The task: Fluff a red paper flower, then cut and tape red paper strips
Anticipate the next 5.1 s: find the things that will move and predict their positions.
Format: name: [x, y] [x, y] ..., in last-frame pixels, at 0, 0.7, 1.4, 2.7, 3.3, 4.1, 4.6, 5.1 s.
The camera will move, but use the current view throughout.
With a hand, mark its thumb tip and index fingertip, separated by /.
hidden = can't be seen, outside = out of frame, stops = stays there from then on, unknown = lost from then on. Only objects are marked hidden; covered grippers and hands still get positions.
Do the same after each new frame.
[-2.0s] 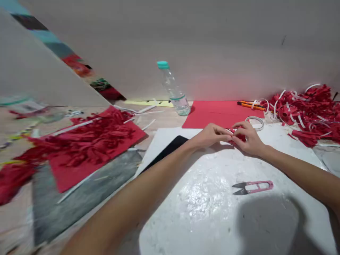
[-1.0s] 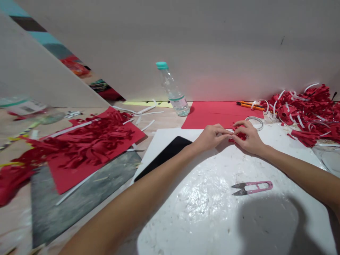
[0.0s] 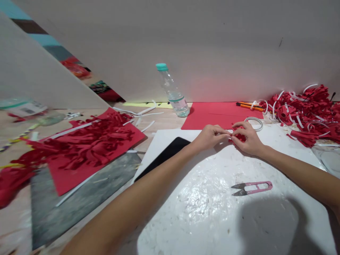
red fringed paper flower: [239, 137] [239, 138] [239, 136] [245, 128] [252, 123] stops
black smartphone: [164, 157] [164, 157] [164, 157] [177, 145] [225, 119] [225, 122] [229, 125] [229, 128]
white charging cable with yellow tag: hidden hidden hidden [109, 241] [153, 239] stops
left hand: [229, 136]/[232, 136] [230, 138]/[229, 139] [227, 136]/[229, 137] [189, 148]/[176, 123] [214, 105]/[222, 104] [221, 135]/[220, 106] [228, 136]/[222, 108] unknown
right hand: [232, 137]/[232, 138] [233, 138]/[232, 139] [233, 136]/[232, 137] [234, 131]/[235, 116] [224, 146]/[224, 126] [220, 149]/[225, 131] [228, 155]/[227, 132] [225, 158]/[228, 135]

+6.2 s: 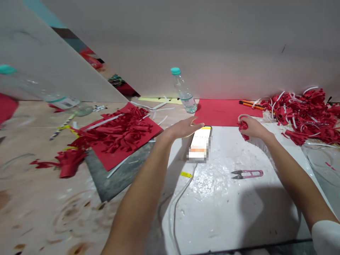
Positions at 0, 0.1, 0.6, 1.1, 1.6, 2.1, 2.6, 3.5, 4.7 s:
red fringed paper flower: [244, 129] [242, 127] [233, 124] [231, 128] [231, 127] [231, 127] [231, 130] [231, 128] [233, 128]
left hand: [205, 124]/[198, 117] [208, 121]/[202, 112] [222, 121]/[222, 112] [223, 124]/[225, 122] [220, 129]/[222, 127] [219, 125]/[220, 125] [217, 129]/[220, 125] [218, 128]/[226, 126] [219, 126]/[215, 126]
right hand: [242, 131]/[239, 125] [240, 129]/[236, 124] [229, 131]/[225, 119] [228, 134]/[225, 123] [229, 132]/[227, 122] [230, 131]/[227, 123] [230, 135]/[225, 127] [229, 133]/[226, 126] [231, 132]/[227, 125]

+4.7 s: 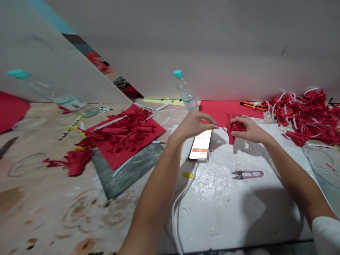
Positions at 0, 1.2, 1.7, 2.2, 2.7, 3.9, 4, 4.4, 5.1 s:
left hand: [220, 127]/[216, 127] [222, 128]/[225, 119] [224, 127]/[227, 115] [228, 121]/[228, 124] [230, 122]/[226, 125] [226, 118]/[226, 114] [226, 118]/[226, 117] [227, 121]/[225, 124] [226, 125]/[227, 128]

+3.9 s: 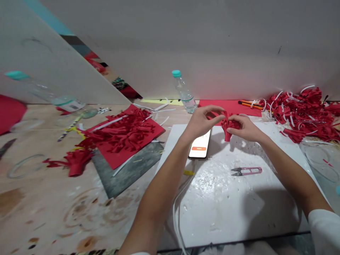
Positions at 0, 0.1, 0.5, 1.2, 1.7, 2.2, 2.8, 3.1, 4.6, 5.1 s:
red fringed paper flower: [228, 127] [229, 127] [229, 130] [231, 131] [230, 131] [232, 134] [233, 135] [234, 134] [232, 136] [235, 136]
left hand: [224, 116]/[225, 112] [224, 116]/[224, 114] [226, 119]/[223, 121] [224, 123]/[225, 126] [222, 122]/[223, 127] [206, 136]/[190, 145] [197, 160]/[191, 171] [197, 160]/[190, 171] unknown
right hand: [227, 130]/[225, 124] [227, 130]/[224, 125] [226, 132]/[222, 124] [227, 128]/[228, 129] [228, 127]/[228, 129] [228, 130]/[229, 131] [230, 131]/[231, 132] [231, 130]/[232, 132] [230, 133]/[230, 134] [230, 129]/[231, 131]

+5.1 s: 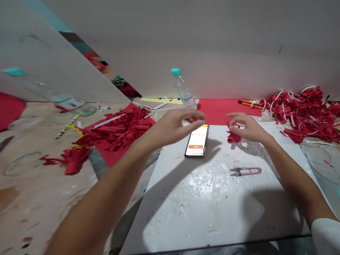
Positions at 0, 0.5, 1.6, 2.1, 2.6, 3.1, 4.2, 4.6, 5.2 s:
red fringed paper flower: [234, 135] [229, 128] [231, 128] [231, 128] [233, 131] stops
left hand: [204, 126]/[206, 125] [227, 121]/[227, 122] [228, 116]/[232, 115] [229, 115]/[229, 115] [231, 120]/[234, 119] [229, 120]/[231, 120] [227, 119]/[227, 121] [227, 118]/[228, 118] [227, 119]/[230, 117]
right hand: [228, 128]/[230, 130] [227, 125]/[227, 127] [228, 121]/[231, 128] [228, 120]/[233, 128] [229, 124]/[230, 130] [229, 124]/[231, 130] [228, 123]/[227, 126] stops

